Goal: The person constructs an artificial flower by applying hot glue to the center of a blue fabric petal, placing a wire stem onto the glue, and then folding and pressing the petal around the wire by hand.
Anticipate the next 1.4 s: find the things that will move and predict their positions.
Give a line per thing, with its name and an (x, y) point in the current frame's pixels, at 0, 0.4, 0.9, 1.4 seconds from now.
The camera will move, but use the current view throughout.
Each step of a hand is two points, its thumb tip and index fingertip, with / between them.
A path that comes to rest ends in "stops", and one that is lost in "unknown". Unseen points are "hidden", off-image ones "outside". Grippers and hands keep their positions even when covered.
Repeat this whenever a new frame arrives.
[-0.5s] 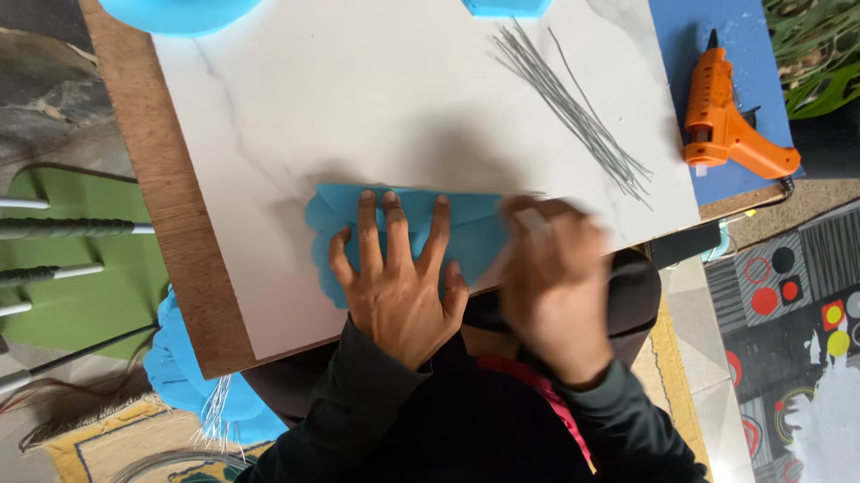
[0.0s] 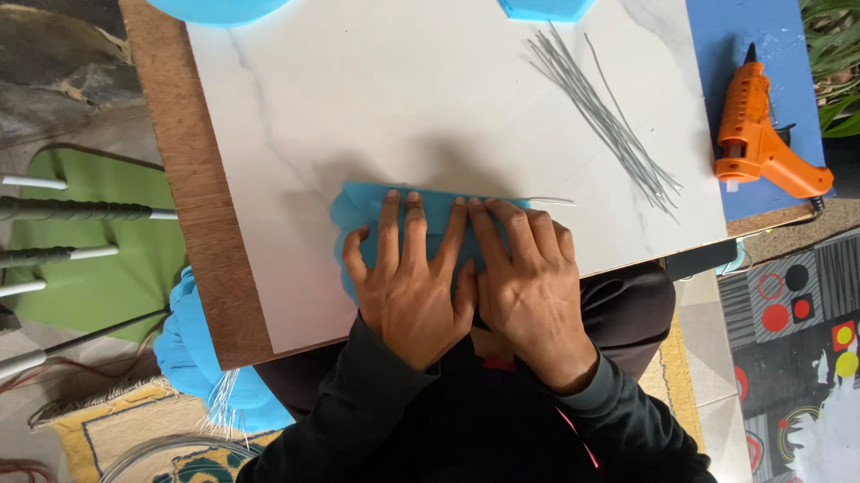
left hand: (466, 260)/(459, 203) (457, 260)/(452, 204) (447, 260)/(434, 203) (433, 249)/(428, 203)
right hand: (472, 251)/(473, 203) (467, 257)/(466, 208) (460, 259)/(455, 203) (459, 241)/(447, 201)

